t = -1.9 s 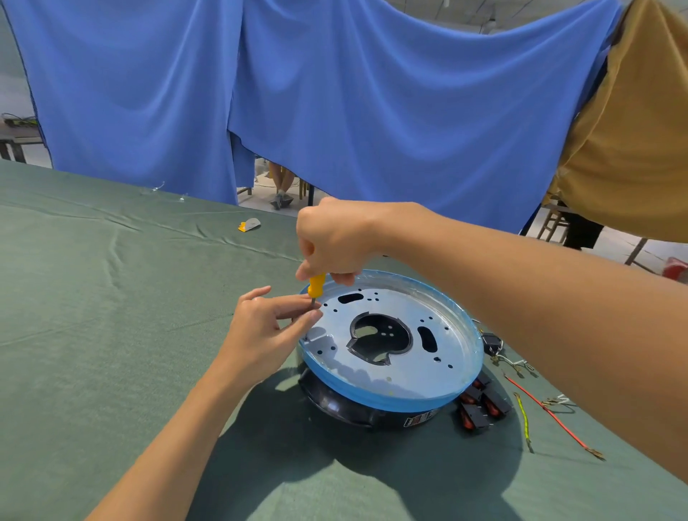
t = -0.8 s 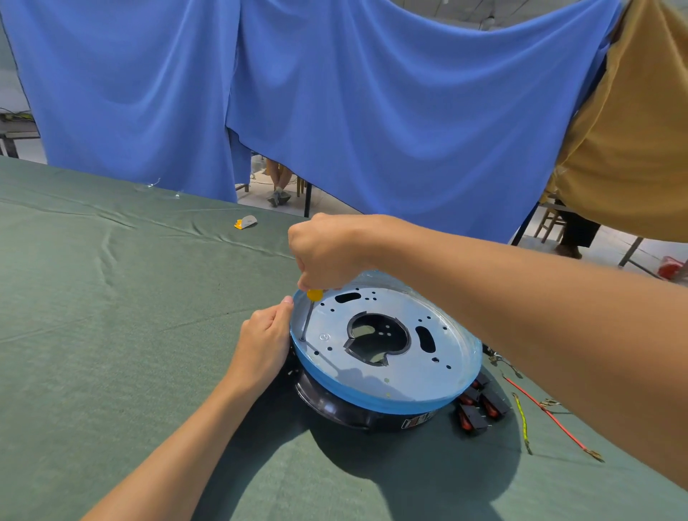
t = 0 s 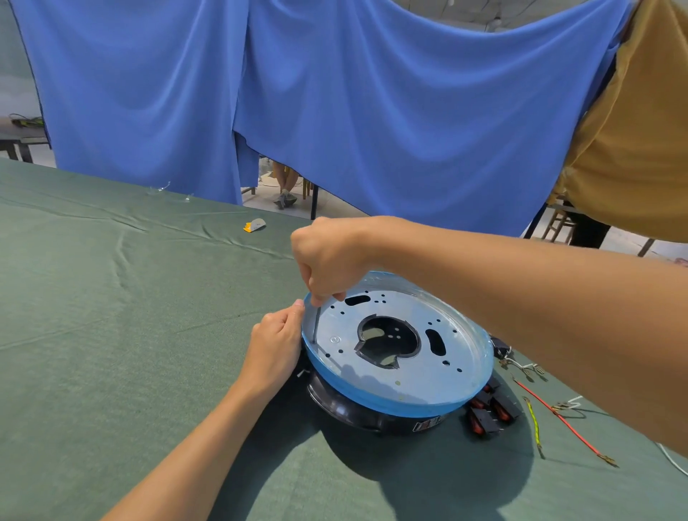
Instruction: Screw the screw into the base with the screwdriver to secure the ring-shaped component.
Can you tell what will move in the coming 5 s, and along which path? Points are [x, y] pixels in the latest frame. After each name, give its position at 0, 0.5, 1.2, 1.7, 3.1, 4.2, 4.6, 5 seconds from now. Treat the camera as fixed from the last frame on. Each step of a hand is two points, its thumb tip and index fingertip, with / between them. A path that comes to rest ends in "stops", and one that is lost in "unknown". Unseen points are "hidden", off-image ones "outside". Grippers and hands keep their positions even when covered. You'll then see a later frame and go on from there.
yellow-handled screwdriver: [319, 304] [320, 294] [318, 291] [321, 300] [327, 303] [313, 322] [331, 297] [322, 296]
right hand: [316, 289]/[328, 286] [326, 282]/[325, 291] [321, 289]/[330, 291] [310, 281]/[321, 278] [316, 295]/[332, 299] [307, 292]/[320, 286] [326, 295]/[333, 296] [327, 291]/[328, 298]

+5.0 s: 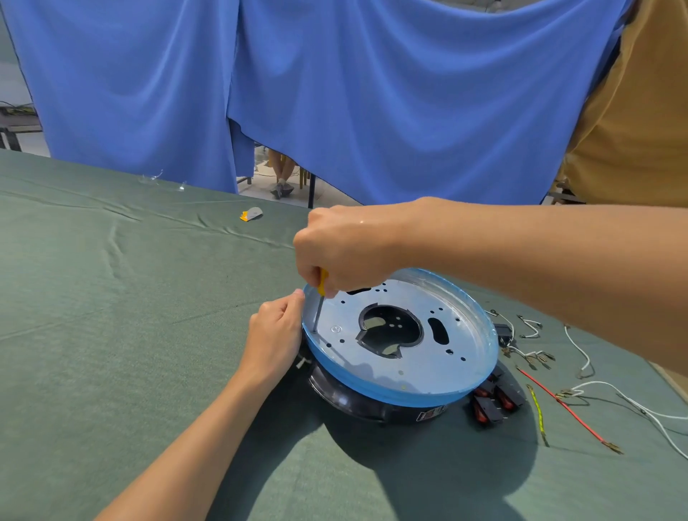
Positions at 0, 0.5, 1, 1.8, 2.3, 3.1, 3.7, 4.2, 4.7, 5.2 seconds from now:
yellow-handled screwdriver: [323, 285] [332, 286] [316, 285] [317, 298] [345, 285] [501, 332] [503, 335] [506, 327] [518, 319] [522, 315]
round blue base with black ring: [399, 339] [398, 339] [399, 340] [400, 339] [400, 339] [402, 328] [351, 281] [361, 245] [355, 312] [353, 313]
left hand: [298, 287]/[288, 328] [297, 287]/[298, 323] [298, 287]/[287, 326] [299, 285]/[290, 328] [313, 285]/[311, 321] [334, 302]/[330, 307] [298, 228]/[286, 219] [368, 273]/[382, 218] [371, 368]/[396, 332] [380, 358]/[397, 340]
right hand: [328, 280]/[329, 287] [334, 268]/[337, 281] [324, 275]/[330, 286] [310, 281]/[322, 277] [347, 271]/[360, 283] [487, 318]/[487, 316] [499, 327]/[494, 324] [513, 312]/[487, 316] [522, 314]/[497, 294] [526, 300]/[487, 289]

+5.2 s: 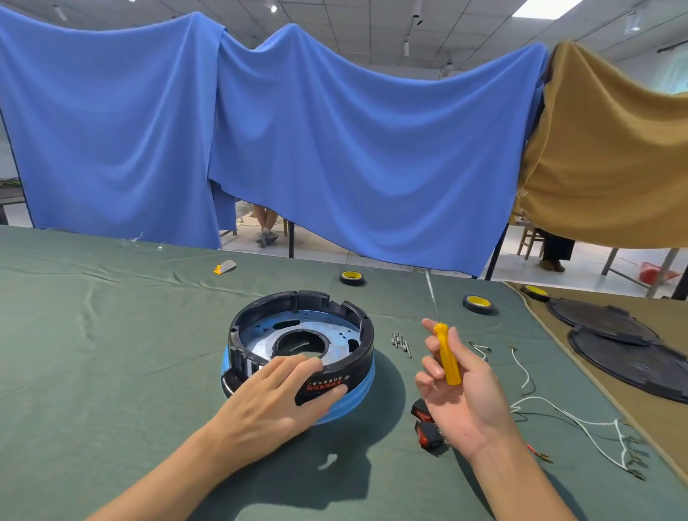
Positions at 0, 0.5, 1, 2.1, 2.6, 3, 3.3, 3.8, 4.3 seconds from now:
yellow-handled screwdriver: [444, 341] [438, 352] [430, 336] [413, 338] [410, 340] [399, 313] [386, 319] [391, 320] [383, 338]
left hand: [325, 391]/[341, 374] [388, 335]/[361, 327] [353, 362]/[350, 349] [355, 347]/[334, 357] [352, 345]/[339, 341] [352, 343]/[337, 353] [351, 345]/[335, 353] stops
right hand: [443, 327]/[416, 320] [430, 335]/[428, 338] [406, 338]/[411, 345] [402, 339]/[405, 345] [402, 343]/[402, 349] [366, 321]/[366, 321] [358, 328]/[356, 328] [374, 322]/[360, 323] [373, 336]/[351, 327]

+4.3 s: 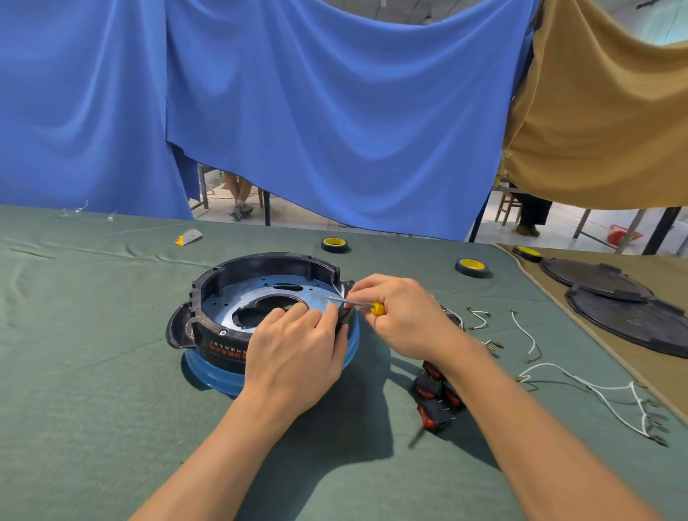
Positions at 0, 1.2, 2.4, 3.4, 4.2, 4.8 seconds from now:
yellow-handled screwdriver: [376, 308] [425, 326] [441, 336] [398, 344] [394, 350] [395, 349]
round blue base with black ring: [269, 321] [295, 313] [295, 308] stops
left hand: [338, 323]/[321, 333] [349, 352]/[352, 308] [354, 364]/[346, 306] [361, 308]/[353, 282] [349, 320]/[345, 300] [340, 371]/[335, 302]
right hand: [365, 306]/[339, 297] [424, 332]/[418, 323] [418, 327]/[414, 329] [375, 333]/[365, 329] stops

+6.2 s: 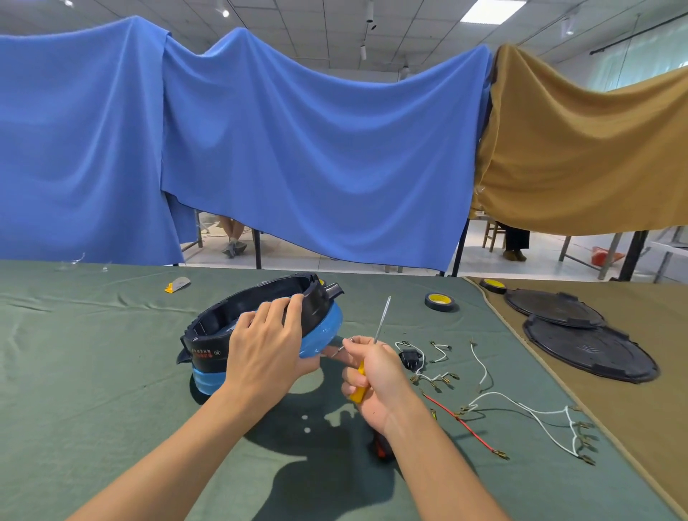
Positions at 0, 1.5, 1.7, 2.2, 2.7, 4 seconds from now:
yellow-handled screwdriver: [367, 366] [332, 288] [304, 288] [275, 295] [264, 307] [262, 317]
round blue base with black ring: [261, 335] [302, 376] [300, 380] [302, 385] [309, 389] [308, 388]
small metal screw: [341, 348] [292, 315] [272, 317] [254, 324] [249, 330] [248, 334]
left hand: [304, 367]/[287, 308] [241, 310]/[251, 331] [236, 315]/[260, 340] [249, 332]/[258, 341] [240, 327]/[245, 343] [237, 330]/[259, 348]
right hand: [344, 346]/[349, 346] [297, 298]/[300, 296] [274, 300]/[276, 300] [256, 310]/[255, 311] [246, 316]/[246, 317] [252, 322]/[241, 323]

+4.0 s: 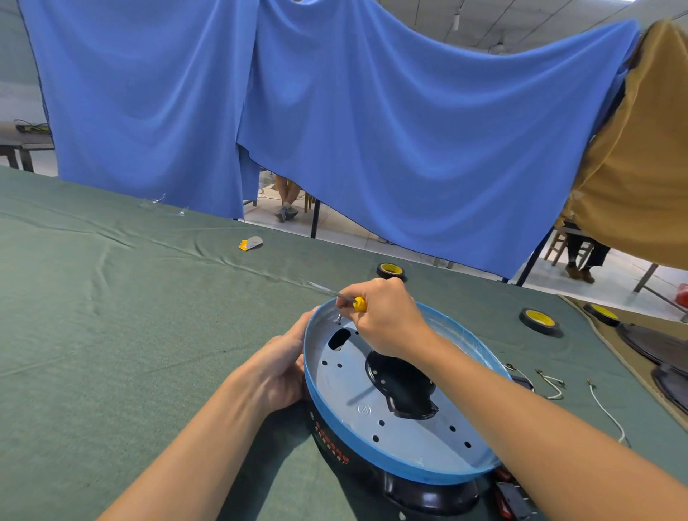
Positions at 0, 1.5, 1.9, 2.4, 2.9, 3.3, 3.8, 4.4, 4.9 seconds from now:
yellow-handled screwdriver: [358, 303] [339, 307] [347, 297] [335, 305] [345, 304] [340, 305] stops
left hand: [332, 312]/[345, 335] [325, 304]/[349, 335] [322, 302]/[351, 338] [328, 304]/[351, 339] [322, 303]/[347, 338] [324, 306]/[343, 336] [329, 306]/[347, 332] [326, 310]/[348, 334] [330, 313]/[350, 336]
right hand: [347, 306]/[334, 304] [348, 304]/[332, 303] [335, 300]/[348, 304] [331, 307]/[336, 302] [338, 316]/[336, 317] [331, 311]/[339, 308] [327, 314]/[333, 310] [330, 312]/[336, 308] [334, 313]/[331, 313]

